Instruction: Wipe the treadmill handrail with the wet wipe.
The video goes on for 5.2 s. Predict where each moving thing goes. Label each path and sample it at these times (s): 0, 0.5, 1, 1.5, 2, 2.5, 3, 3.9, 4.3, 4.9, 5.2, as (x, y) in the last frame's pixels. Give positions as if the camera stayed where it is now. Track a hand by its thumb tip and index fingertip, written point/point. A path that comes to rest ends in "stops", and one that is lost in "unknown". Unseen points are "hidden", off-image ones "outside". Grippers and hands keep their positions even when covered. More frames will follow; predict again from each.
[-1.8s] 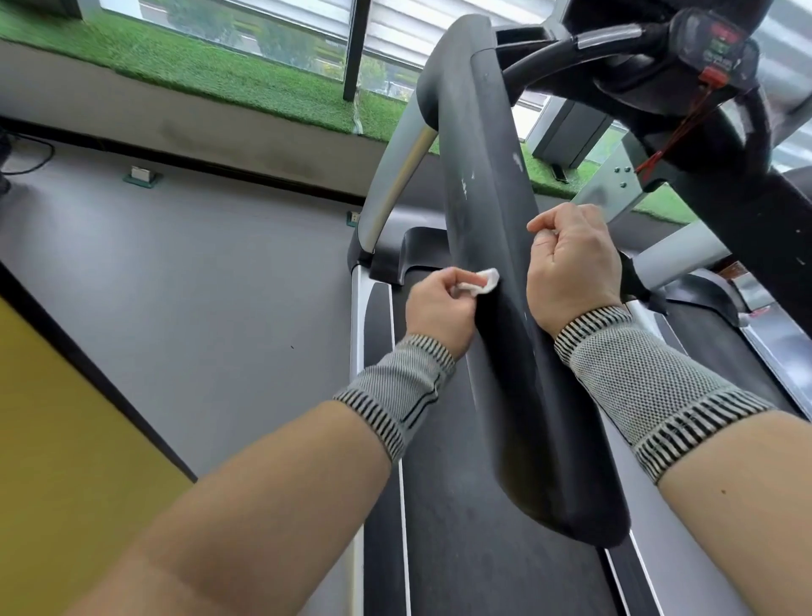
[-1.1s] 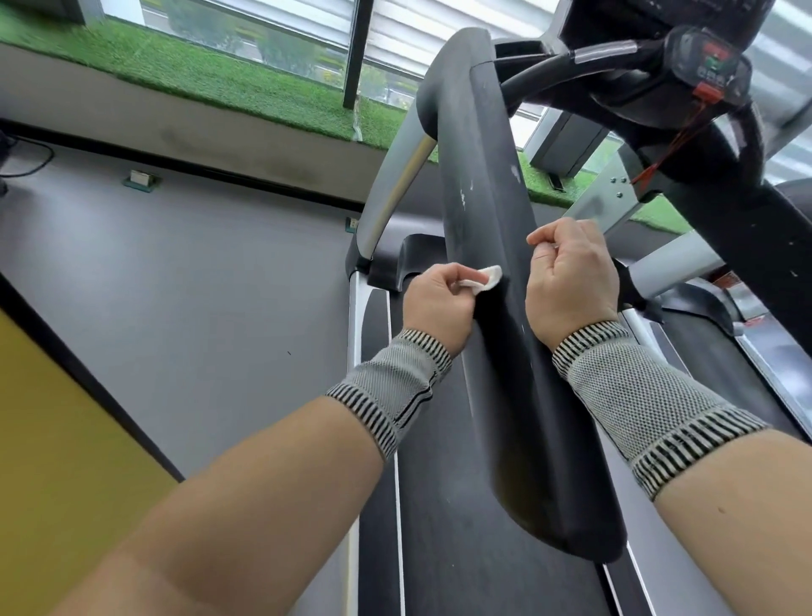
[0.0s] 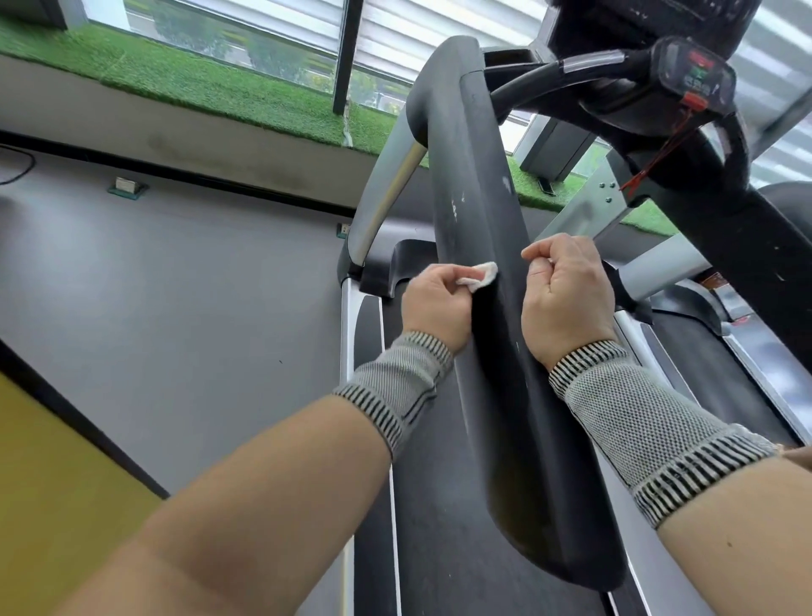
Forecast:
white wet wipe: (482, 277) (486, 274) (454, 307) (451, 333) (447, 331) (450, 292) (451, 252) (485, 246) (489, 283) (482, 251) (475, 192)
left hand: (467, 286)/(483, 279) (467, 284)/(482, 279) (451, 310)/(458, 307) (451, 336)/(455, 335) (443, 335)/(448, 331) (438, 302)/(449, 293) (440, 261)/(450, 256) (465, 256)/(486, 241) (465, 297)/(492, 281) (463, 263)/(485, 247) (467, 200)/(475, 197)
right hand: (545, 253)/(528, 252) (531, 225)/(515, 219) (530, 230)/(512, 226) (517, 222)/(507, 211) (518, 219)/(508, 215) (523, 222)/(509, 219) (524, 222)/(511, 219) (531, 228)/(516, 220) (533, 226)/(517, 215) (540, 203)/(525, 189) (511, 193)/(496, 179)

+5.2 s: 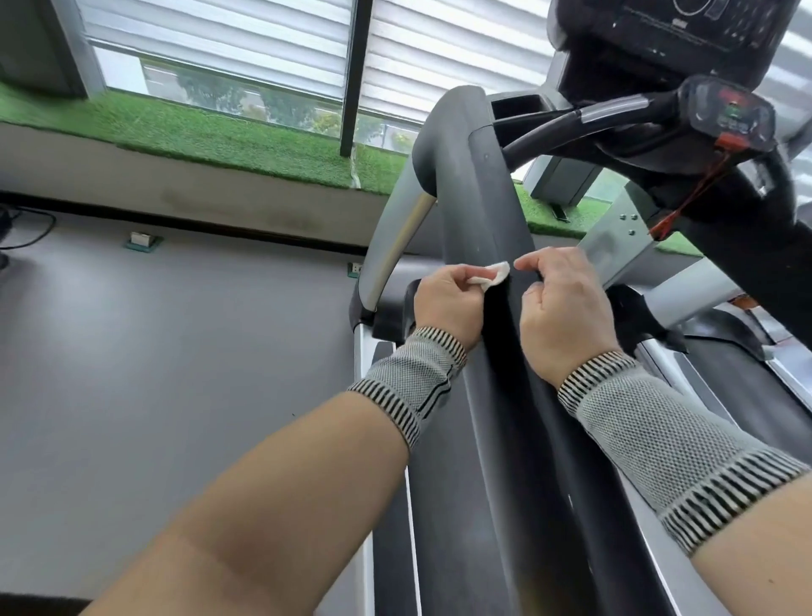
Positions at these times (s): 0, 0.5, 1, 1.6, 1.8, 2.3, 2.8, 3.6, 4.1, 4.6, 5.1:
white wet wipe: (495, 274) (477, 284) (464, 296) (449, 302) (445, 338) (435, 354) (462, 355) (451, 338) (454, 281) (463, 278) (477, 289)
left hand: (486, 283)/(495, 280) (474, 291)/(479, 289) (460, 305)/(468, 299) (454, 304)/(454, 305) (443, 346)/(448, 340) (434, 347)/(437, 342) (458, 360)/(463, 358) (448, 354)/(448, 351) (452, 294)/(451, 293) (461, 290)/(462, 289) (470, 301)/(473, 293)
right hand: (539, 283)/(519, 264) (534, 262)/(516, 241) (531, 261)/(512, 248) (531, 265)/(513, 251) (533, 263)/(515, 250) (531, 260)/(514, 250) (524, 260)/(512, 250) (523, 258)/(509, 255) stops

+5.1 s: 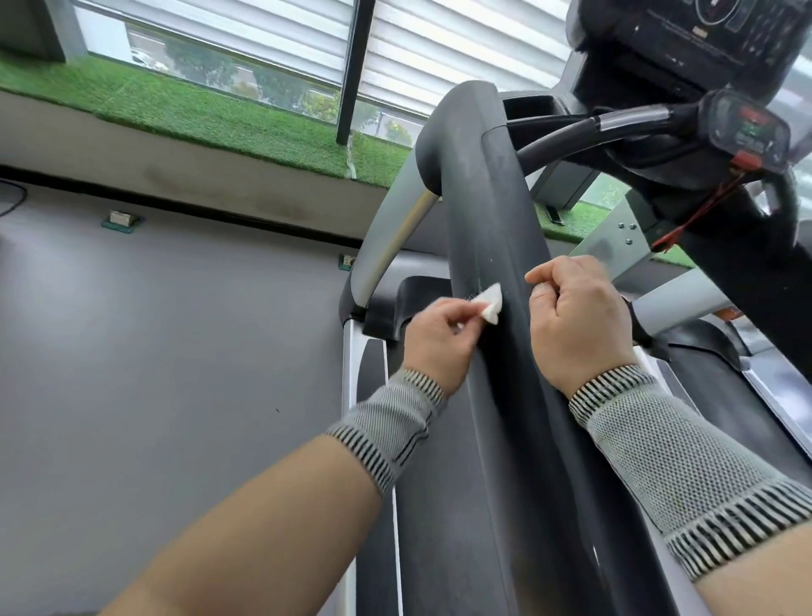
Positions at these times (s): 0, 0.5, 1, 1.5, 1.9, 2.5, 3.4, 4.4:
white wet wipe: (490, 304) (492, 318) (492, 276) (494, 298) (479, 267) (496, 290) (492, 257) (461, 305)
left hand: (481, 316)/(485, 308) (482, 331)/(489, 322) (480, 285)/(489, 277) (482, 310)/(493, 300) (465, 281)/(472, 273) (480, 303)/(491, 295) (481, 269)/(489, 261) (458, 320)/(463, 317)
right hand: (546, 279)/(530, 277) (550, 277)/(533, 275) (548, 277)/(532, 275) (547, 277)/(533, 277) (550, 276)/(534, 275) (555, 276)/(535, 274) (557, 238)/(535, 230) (535, 229)/(515, 227)

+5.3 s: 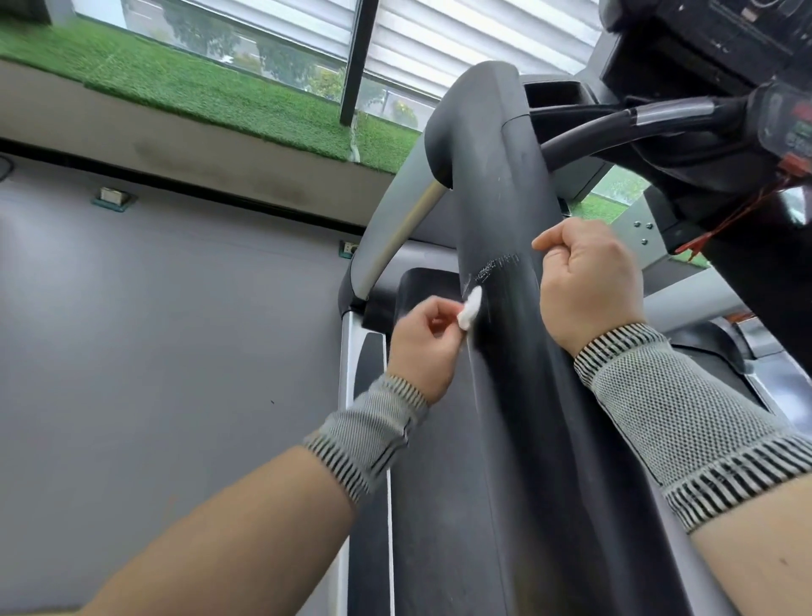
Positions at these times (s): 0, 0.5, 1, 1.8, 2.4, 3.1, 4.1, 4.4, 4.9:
white wet wipe: (471, 307) (448, 280) (417, 296) (394, 308) (407, 316) (379, 311) (391, 319) (392, 327) (459, 403)
left hand: (459, 324)/(468, 320) (446, 281)/(446, 279) (398, 284)/(399, 283) (384, 294)/(393, 305) (338, 283)/(351, 279) (353, 267)/(358, 274) (391, 282)/(398, 295) (392, 300)/(398, 297) (458, 408)/(452, 412)
right hand: (563, 239)/(539, 242) (541, 251)/(527, 241) (434, 281)/(444, 292) (388, 292)/(403, 300) (454, 267)/(426, 264) (408, 289)/(430, 235) (378, 291)/(382, 295) (394, 298)/(392, 298) (550, 265)/(539, 270)

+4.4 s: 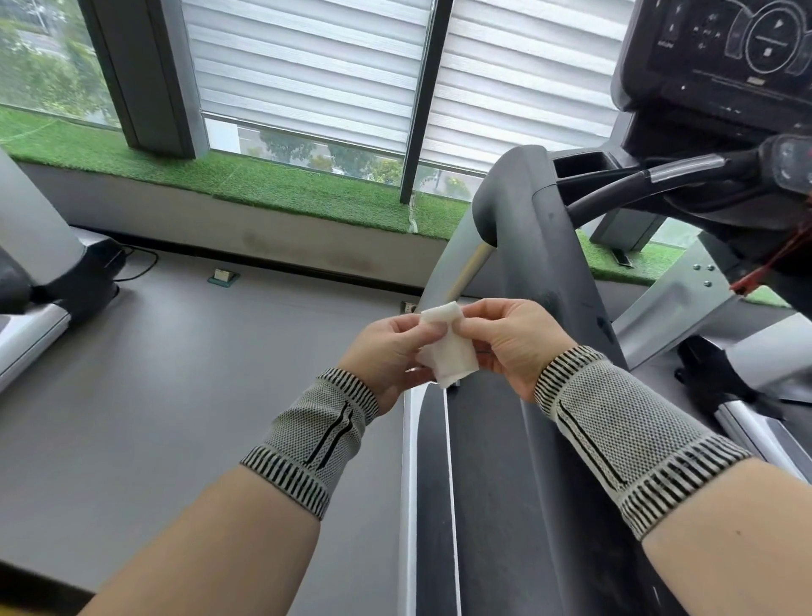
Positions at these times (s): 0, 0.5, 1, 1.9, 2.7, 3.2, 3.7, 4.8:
white wet wipe: (448, 345) (508, 417) (516, 381) (527, 419) (513, 313) (538, 402) (528, 299) (547, 280)
left hand: (447, 326)/(451, 324) (508, 423)/(501, 422) (514, 392)/(517, 388) (520, 434)/(521, 427) (502, 324)/(508, 320) (524, 417)/(535, 411) (511, 309)/(524, 308) (533, 292)/(545, 288)
right hand: (449, 324)/(447, 324) (567, 295)/(560, 300) (562, 281)/(553, 285) (563, 275)/(556, 281) (564, 275)/(558, 284) (568, 275)/(559, 283) (569, 276)/(563, 285) (577, 271)/(568, 280)

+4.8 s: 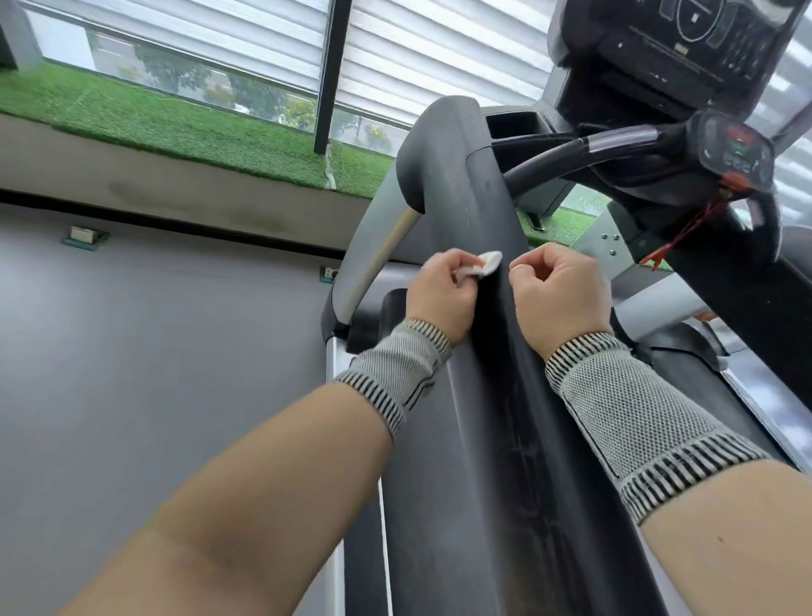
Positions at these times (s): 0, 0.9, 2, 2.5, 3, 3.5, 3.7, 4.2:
white wet wipe: (485, 264) (428, 342) (459, 357) (478, 435) (454, 318) (469, 403) (463, 354) (439, 339)
left hand: (469, 278)/(482, 274) (423, 343)/(431, 344) (459, 368)/(457, 357) (462, 440)/(471, 442) (445, 328)/(449, 328) (459, 409)/(465, 409) (452, 362)/(457, 361) (439, 346)/(435, 349)

